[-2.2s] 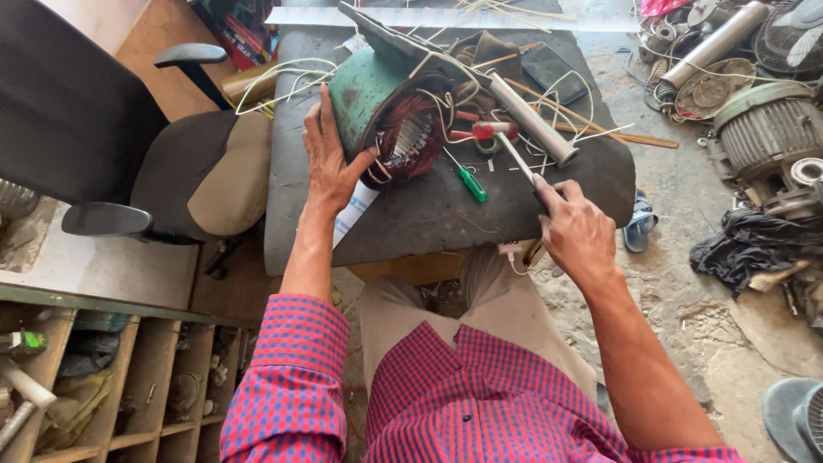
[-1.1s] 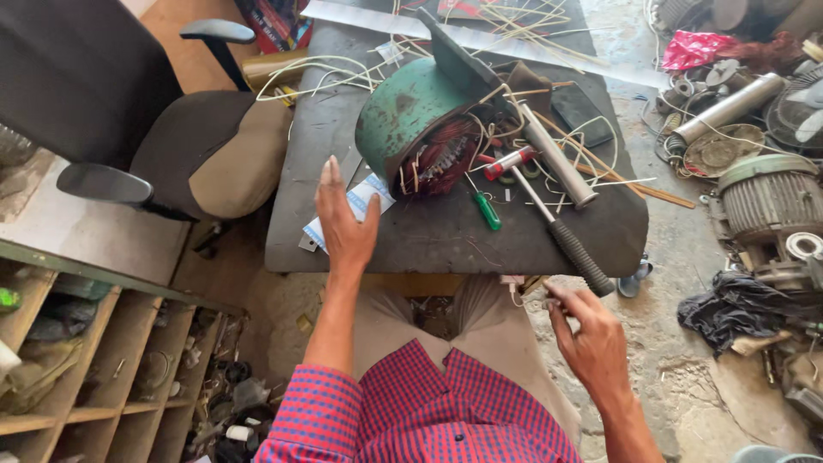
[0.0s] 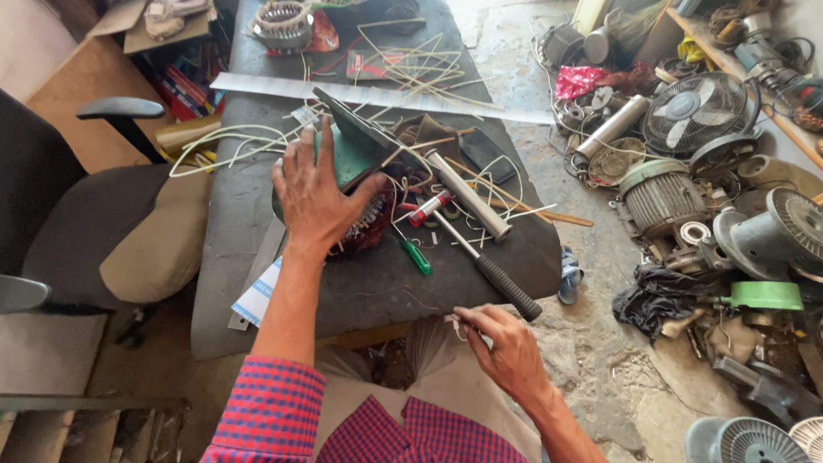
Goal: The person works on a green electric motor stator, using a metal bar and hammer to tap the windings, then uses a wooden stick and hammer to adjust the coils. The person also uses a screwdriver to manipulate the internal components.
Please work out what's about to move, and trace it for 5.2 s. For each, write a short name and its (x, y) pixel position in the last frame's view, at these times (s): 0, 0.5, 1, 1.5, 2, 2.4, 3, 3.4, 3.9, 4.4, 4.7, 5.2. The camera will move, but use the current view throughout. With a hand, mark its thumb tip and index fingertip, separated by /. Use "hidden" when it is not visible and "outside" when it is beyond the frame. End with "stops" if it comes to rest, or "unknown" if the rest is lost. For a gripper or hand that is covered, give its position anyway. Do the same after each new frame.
green motor stator: (347, 174) (339, 190) (329, 191) (330, 185) (328, 183) (327, 187) (339, 187) (320, 192) stops
red-tipped mallet with black grip: (473, 253) (473, 253) (473, 253) (473, 253) (473, 253) (473, 253) (473, 253) (473, 253) (473, 253) (473, 253) (423, 261) (505, 337)
wide flat wooden stick: (540, 212) (540, 212) (540, 212) (540, 212) (506, 220) (557, 258) (564, 314) (428, 321) (398, 316) (418, 307) (419, 303) (421, 296)
left hand: (383, 181)/(324, 118) (342, 188)/(293, 131) (326, 201)/(268, 151) (348, 186)/(286, 141) (346, 182)/(287, 142) (343, 182)/(282, 141) (341, 176)/(294, 136) (405, 272)/(377, 213) (451, 319)/(461, 276) (469, 310)/(459, 299) (465, 307)/(457, 293) (462, 305)/(455, 290)
right hand: (467, 327)/(459, 309) (490, 305)/(484, 286) (534, 305)/(531, 288) (511, 240)/(511, 216) (530, 227)/(527, 211) (592, 275)/(596, 242) (598, 352)/(596, 325) (480, 334)/(474, 315) (474, 298)/(463, 295) (478, 314)/(479, 287) (476, 327)/(466, 283) (533, 383)/(532, 336)

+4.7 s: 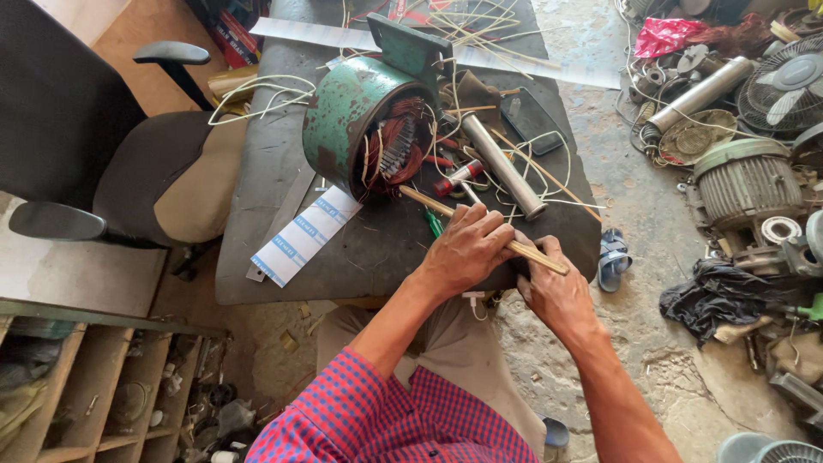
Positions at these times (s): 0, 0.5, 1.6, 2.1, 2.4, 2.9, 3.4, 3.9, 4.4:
red-tipped mallet with black grip: (476, 201) (555, 288) (622, 314) (605, 325) (587, 320) (535, 324) (576, 339) (561, 327) (552, 328)
wide flat wooden stick: (482, 230) (484, 226) (477, 219) (477, 220) (475, 218) stops
left hand: (515, 253)/(508, 237) (512, 251)/(506, 234) (505, 241)/(498, 225) (503, 242)/(495, 228) (503, 241)/(494, 227) (502, 239)/(494, 225) (499, 238)/(492, 227) (495, 236)/(491, 228) (494, 233)/(488, 227)
right hand: (521, 276)/(517, 230) (574, 338)/(580, 292) (594, 360)/(595, 332) (586, 363)/(573, 343) (571, 357)/(559, 345) (530, 351)/(523, 345) (542, 360)/(529, 349) (551, 358)/(536, 349) (545, 354)/(530, 347)

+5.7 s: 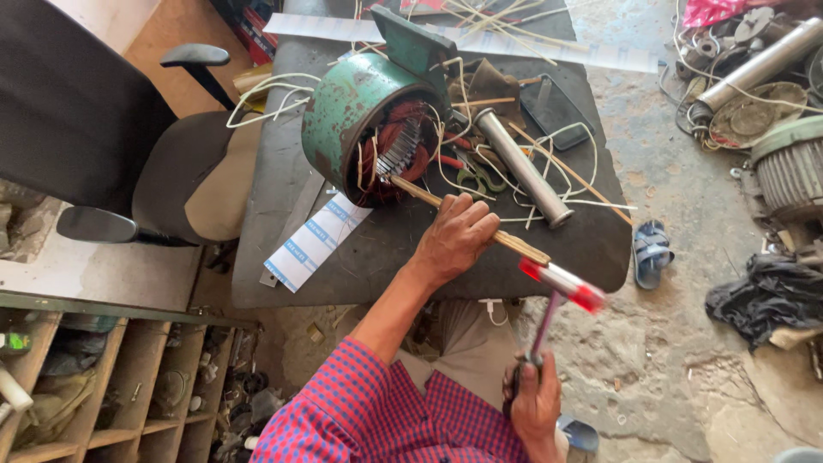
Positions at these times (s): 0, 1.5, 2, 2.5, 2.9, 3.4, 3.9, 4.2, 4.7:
red-tipped mallet with black grip: (541, 334) (581, 320) (565, 321) (603, 307) (596, 228) (575, 206) (554, 202) (568, 224) (568, 224)
wide flat wooden stick: (469, 220) (469, 211) (471, 209) (493, 318) (443, 374) (432, 392) (379, 428) (379, 421) (352, 407)
left hand: (497, 238)/(489, 229) (498, 233)/(492, 220) (500, 228)/(493, 215) (520, 345)/(505, 334) (483, 394)/(460, 390) (469, 410)/(454, 405) (421, 433)/(413, 427) (421, 429)/(410, 423) (388, 414)/(383, 402)
right hand: (535, 361)/(524, 357) (569, 350)/(557, 346) (560, 347)/(544, 341) (593, 335)/(592, 329) (597, 271)/(619, 234) (569, 243)/(587, 206) (569, 223)/(561, 192) (495, 208)/(489, 181) (399, 212)/(398, 186)

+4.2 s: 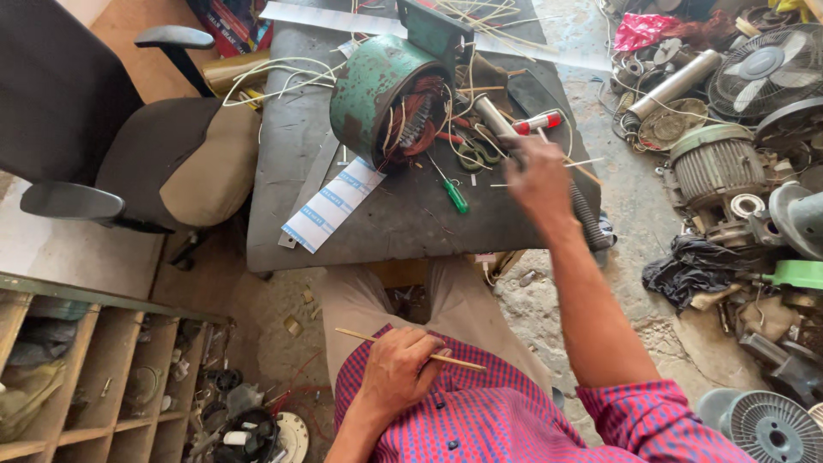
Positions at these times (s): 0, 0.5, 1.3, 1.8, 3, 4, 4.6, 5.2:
green motor stator: (393, 94) (393, 94) (393, 94) (393, 94) (393, 94) (408, 104) (368, 129) (380, 120)
wide flat wooden stick: (409, 349) (377, 342) (336, 310) (294, 220) (334, 195) (323, 146) stops
left hand: (447, 356)/(436, 353) (410, 350)/(405, 340) (373, 305)/(367, 297) (321, 232)/(307, 239) (349, 162)/(340, 140) (419, 109)/(397, 44) (373, 151)/(336, 99) (386, 138)/(353, 86)
right hand: (508, 164)/(503, 139) (413, 171)/(413, 147) (410, 181)/(414, 157) (480, 255)/(478, 237) (501, 291)/(497, 275) (522, 285)/(520, 271) (581, 167)/(578, 153) (610, 191)/(603, 163)

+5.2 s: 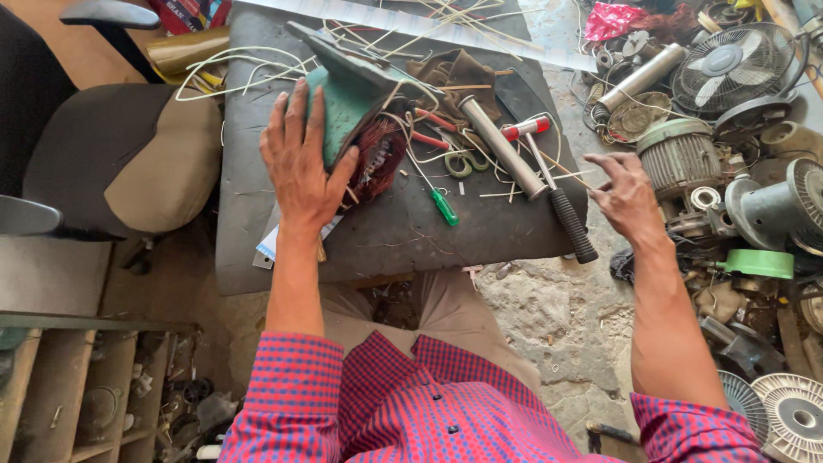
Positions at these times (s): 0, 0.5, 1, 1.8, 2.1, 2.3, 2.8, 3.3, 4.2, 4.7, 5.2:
green motor stator: (350, 122) (366, 118) (390, 112) (387, 113) (389, 110) (389, 110) (390, 108) (395, 103) (400, 98) stops
thin wooden stick: (563, 168) (630, 223) (440, 222) (414, 197) (408, 191) (406, 189) (400, 183) (430, 224) (432, 215) (423, 213) (420, 209)
left hand: (357, 149)/(316, 91) (376, 134)/(353, 68) (388, 117)/(384, 53) stops
right hand: (594, 192)/(587, 163) (644, 262)/(639, 246) (471, 261)/(454, 223) (429, 222)/(414, 186) (415, 209)/(403, 177) (416, 207)/(403, 176) (411, 198)/(395, 169) (402, 191)/(390, 162) (401, 181)/(403, 203) (393, 176)/(397, 198) (389, 172)/(394, 194)

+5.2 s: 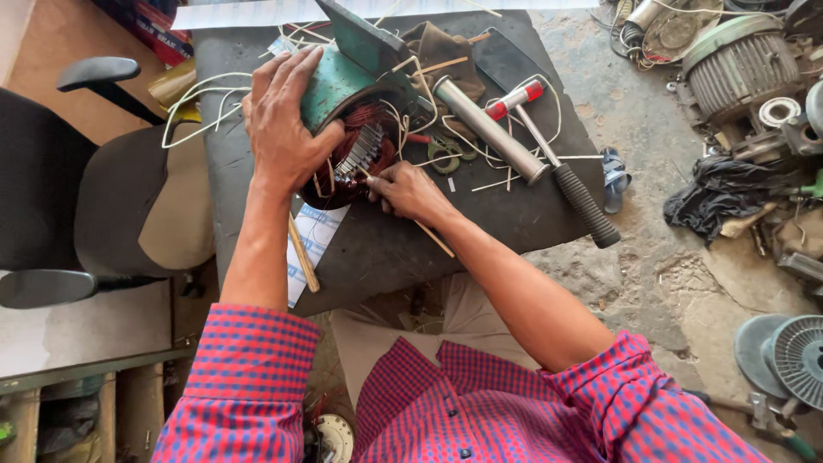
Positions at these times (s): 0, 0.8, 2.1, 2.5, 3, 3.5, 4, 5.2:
thin wooden stick: (408, 212) (411, 219) (420, 231) (424, 228) (431, 202) (428, 219) (388, 184) (398, 186)
left hand: (336, 124)/(318, 50) (354, 124)/(308, 43) (347, 129)/(306, 55) stops
right hand: (369, 180)/(380, 201) (381, 187)/(388, 200) (380, 206)/(373, 175) (384, 201)/(367, 177) (382, 193)/(365, 179) (384, 201)/(371, 176) (375, 188)/(373, 166) (400, 193)/(390, 175)

